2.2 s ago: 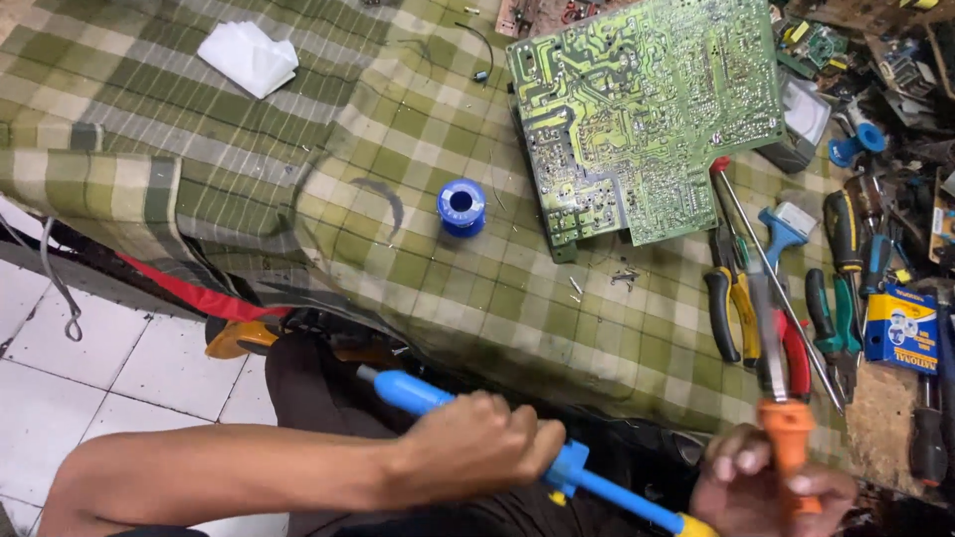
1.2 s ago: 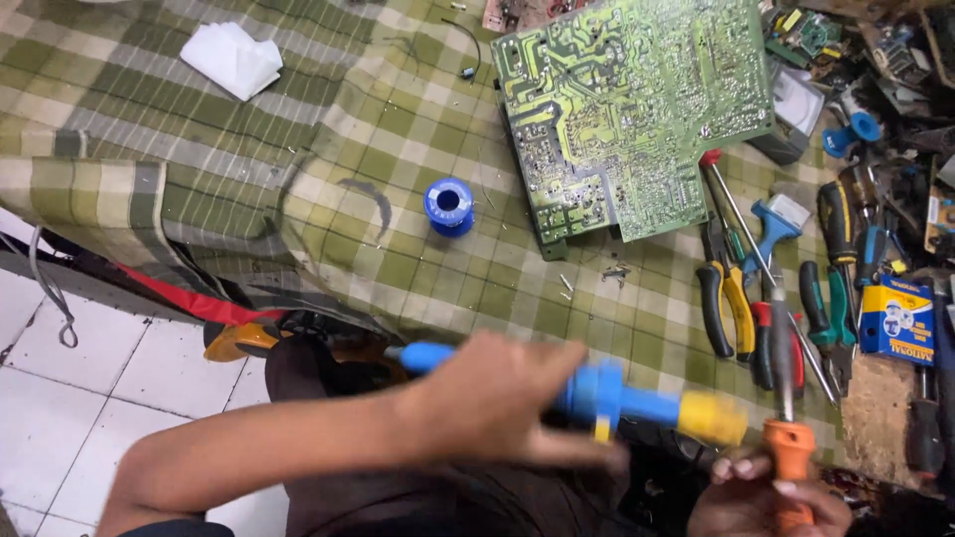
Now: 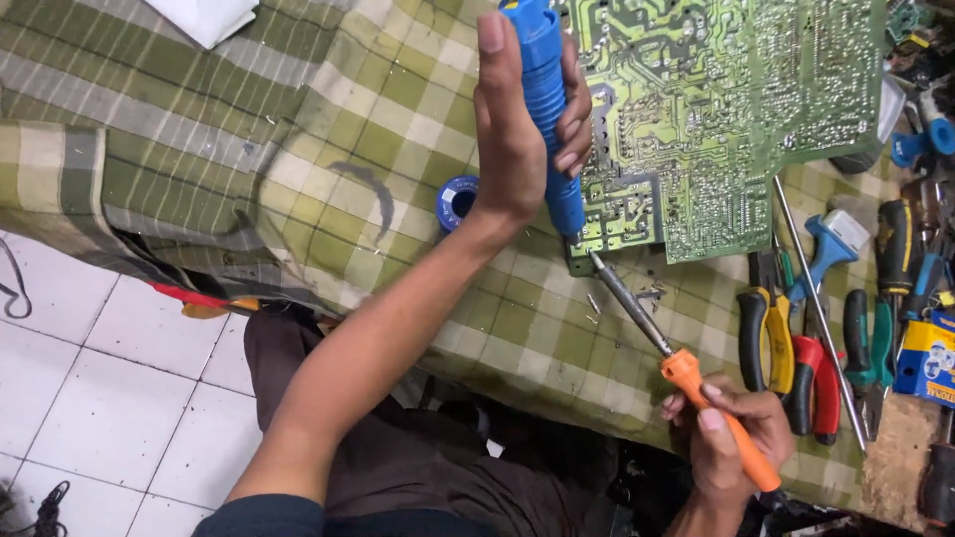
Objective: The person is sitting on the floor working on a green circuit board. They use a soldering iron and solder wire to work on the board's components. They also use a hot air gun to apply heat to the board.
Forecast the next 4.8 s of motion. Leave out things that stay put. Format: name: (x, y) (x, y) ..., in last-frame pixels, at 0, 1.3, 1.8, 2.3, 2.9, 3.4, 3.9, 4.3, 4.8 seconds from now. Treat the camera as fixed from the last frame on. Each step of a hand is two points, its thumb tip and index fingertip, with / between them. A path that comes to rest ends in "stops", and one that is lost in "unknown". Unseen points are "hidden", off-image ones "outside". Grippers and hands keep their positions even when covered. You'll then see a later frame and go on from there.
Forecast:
blue desoldering pump with yellow plunger: (537, 52) (555, 91) (551, 99) (535, 84) (551, 429) outside outside (565, 404) (434, 80)
orange-handled soldering iron: (680, 368) (670, 372) (669, 373) (713, 372) (854, 413) (824, 510) (726, 469) (882, 472) (660, 360)
left hand: (495, 45)/(571, 89) (512, 81)/(584, 117) (515, 99)/(584, 129) (494, 91)/(584, 105) (528, 410)/(557, 372) outside outside (572, 446)/(576, 407) (390, 44)/(487, 98)
right hand: (707, 411)/(715, 404) (690, 416)/(699, 416) (692, 418)/(701, 421) (755, 442)/(759, 429) outside/(889, 518) outside outside outside (686, 438)/(692, 420)

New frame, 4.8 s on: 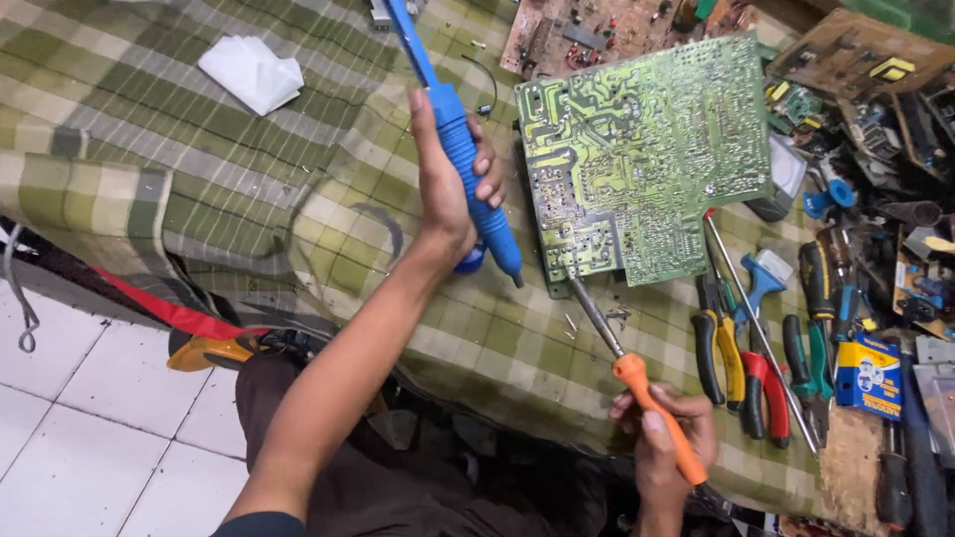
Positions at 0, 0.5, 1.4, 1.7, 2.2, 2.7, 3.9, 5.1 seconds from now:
blue desoldering pump with yellow plunger: (452, 127) (461, 112) (532, 120) (551, 123) (567, 115) (504, 122) (644, 475) (625, 476)
orange-handled soldering iron: (631, 370) (735, 400) outside (953, 226) (953, 226) (953, 226) (953, 226) hidden
large green circuit board: (639, 158) (639, 158) (639, 158) (639, 158) (668, 143) (669, 135) (661, 174) (661, 174)
left hand: (426, 103)/(486, 141) (433, 104)/(493, 131) (510, 111)/(538, 134) (539, 112)/(551, 140) (566, 110)/(563, 136) (483, 116)/(525, 132) (592, 489)/(564, 463) (579, 505)/(565, 504)
right hand: (651, 413)/(656, 401) (774, 435)/(776, 419) outside outside (853, 203)/(883, 196) (826, 193)/(854, 182) (683, 440)/(704, 442) (633, 437)/(656, 453)

